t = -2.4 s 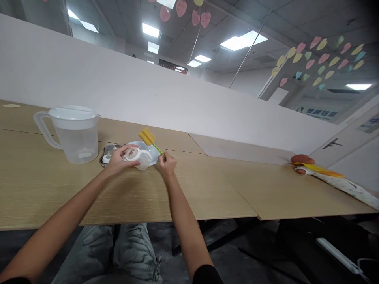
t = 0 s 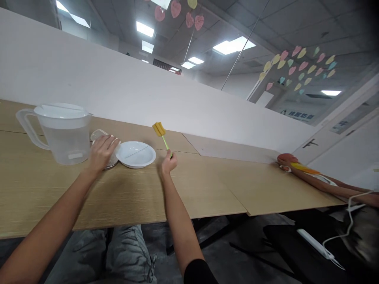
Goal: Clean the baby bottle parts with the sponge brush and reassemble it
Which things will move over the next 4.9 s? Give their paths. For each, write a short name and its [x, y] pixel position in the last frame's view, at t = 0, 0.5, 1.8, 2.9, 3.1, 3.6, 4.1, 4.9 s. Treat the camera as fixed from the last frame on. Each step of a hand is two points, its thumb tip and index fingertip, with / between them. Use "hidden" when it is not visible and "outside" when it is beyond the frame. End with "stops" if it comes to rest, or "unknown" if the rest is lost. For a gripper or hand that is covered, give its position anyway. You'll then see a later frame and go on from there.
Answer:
yellow sponge brush with green handle: [162, 136] [158, 143] [154, 149] [152, 145] stops
clear baby bottle with white handles: [104, 144] [114, 150] [139, 172] stops
clear disc insert with straw: hidden hidden hidden [106, 153] [107, 152] [110, 143] [121, 148] [128, 155]
thin wire straw brush: [135, 154] [135, 154] [135, 154] [138, 151] [138, 151] [148, 151] [157, 148] [149, 143]
left hand: [113, 148]/[121, 141] [124, 152]/[119, 139] [143, 175]/[141, 158] [107, 162]/[113, 162] [108, 157]/[112, 157] [108, 144]/[108, 143] [123, 149]/[122, 146] [128, 157]/[130, 155]
right hand: [171, 150]/[167, 157] [167, 153]/[164, 157] [159, 162]/[159, 163] [142, 151]/[139, 151] [148, 147]/[143, 145] [153, 149]/[149, 144] [152, 147]/[153, 144] [138, 147]/[138, 149]

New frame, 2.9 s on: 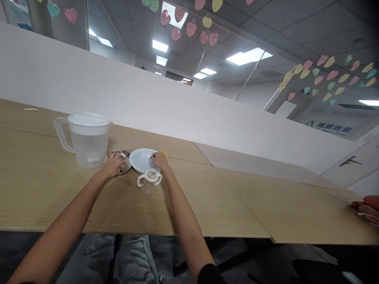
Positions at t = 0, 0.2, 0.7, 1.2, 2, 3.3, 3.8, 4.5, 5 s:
clear disc insert with straw: [121, 159] [122, 158] [126, 149] [136, 154] [142, 162] stops
thin wire straw brush: [155, 159] [156, 159] [164, 160] [171, 158] [171, 154] [161, 160] [157, 160] [158, 159] [162, 158]
left hand: [121, 167]/[126, 167] [122, 162]/[126, 162] [124, 150]/[124, 149] [138, 155]/[136, 152] [142, 163]/[143, 162] [144, 163]/[144, 164] stops
right hand: [154, 158]/[151, 159] [160, 155]/[156, 152] [166, 157]/[162, 152] [165, 155]/[166, 152] [153, 155]/[152, 157] [147, 158]/[144, 163] [146, 161]/[144, 160] [146, 159]/[147, 160] [160, 151]/[159, 152]

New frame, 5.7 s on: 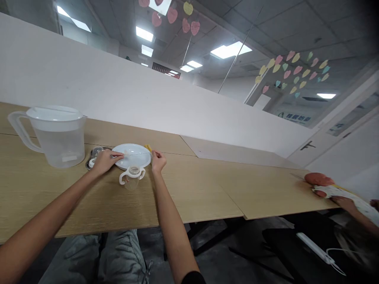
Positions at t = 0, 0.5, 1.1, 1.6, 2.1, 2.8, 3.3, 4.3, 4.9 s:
white collar ring with nipple: [93, 163] [93, 163] [93, 163] [93, 163] [93, 163] [93, 163] [106, 159] [129, 154] [140, 164]
clear disc insert with straw: [123, 156] [129, 159] [138, 138] [135, 149] [137, 157] [133, 165] hidden hidden hidden
left hand: [123, 156]/[123, 156] [128, 161]/[129, 162] [136, 140]/[137, 140] [133, 152]/[135, 151] [138, 159]/[139, 159] [126, 159]/[132, 161] [100, 158]/[97, 158] [122, 150]/[122, 150] [138, 162]/[136, 163]
right hand: [153, 151]/[153, 151] [151, 153]/[151, 154] [151, 154]/[150, 154] [151, 154]/[150, 154] [150, 154]/[149, 154] [151, 154]/[150, 154] [153, 154]/[151, 154] [128, 153]/[124, 149] [141, 162]/[140, 165]

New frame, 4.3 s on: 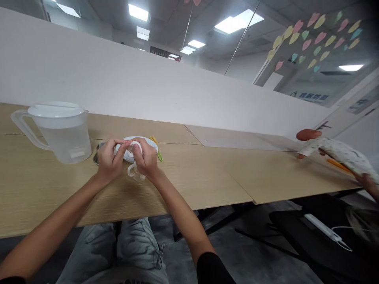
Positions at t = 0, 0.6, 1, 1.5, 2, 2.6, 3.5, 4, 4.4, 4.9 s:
white collar ring with nipple: [134, 147] [146, 155] [149, 150] [141, 156] stops
left hand: [126, 143]/[126, 143] [144, 154]/[142, 155] [141, 153]/[144, 141] [143, 165]/[138, 149] [142, 166]/[137, 158] [141, 165]/[138, 156] [140, 166]/[139, 156] [143, 166]/[139, 157] [142, 166]/[138, 156] [140, 167]/[139, 157]
right hand: [133, 145]/[128, 142] [147, 153]/[146, 156] [155, 146]/[148, 148] [142, 151]/[141, 151] [141, 154]/[140, 152] [145, 160]/[144, 162] [139, 165]/[137, 177] unknown

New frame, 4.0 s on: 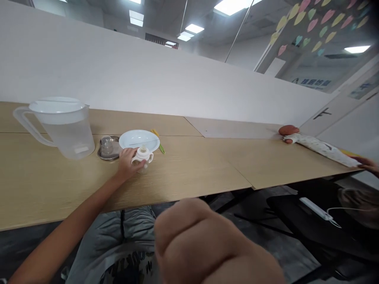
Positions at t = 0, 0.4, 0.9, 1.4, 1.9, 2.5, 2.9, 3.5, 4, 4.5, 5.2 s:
clear baby bottle with white handles: [142, 161] [141, 162] [139, 161] [139, 161] [137, 161] [134, 162] [135, 163] [136, 162] stops
clear dome bottle cap: [107, 146] [107, 146] [107, 146] [107, 146] [107, 146] [107, 146] [105, 144] [106, 144] [107, 143] [106, 143] [104, 136]
left hand: [145, 159]/[140, 150] [144, 159]/[139, 150] [141, 160]/[140, 150] [140, 159]/[134, 144] [138, 158]/[135, 145] [127, 154]/[123, 145] [118, 148]/[113, 155] [119, 150]/[112, 144] [118, 148]/[111, 142] [117, 147]/[110, 140] [108, 139]/[98, 128]

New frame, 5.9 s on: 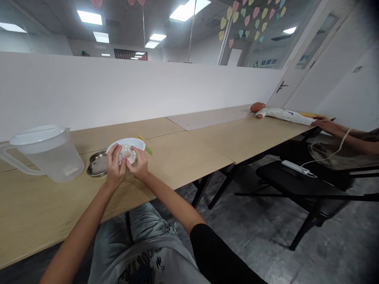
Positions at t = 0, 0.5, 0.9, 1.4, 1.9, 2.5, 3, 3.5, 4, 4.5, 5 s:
left hand: [125, 158]/[121, 146] [123, 161]/[120, 150] [124, 159]/[123, 153] [124, 160]/[123, 154] [123, 162]/[123, 154] [130, 167]/[124, 158] [129, 167]/[125, 159] [128, 166]/[126, 160] [129, 166]/[129, 164] stops

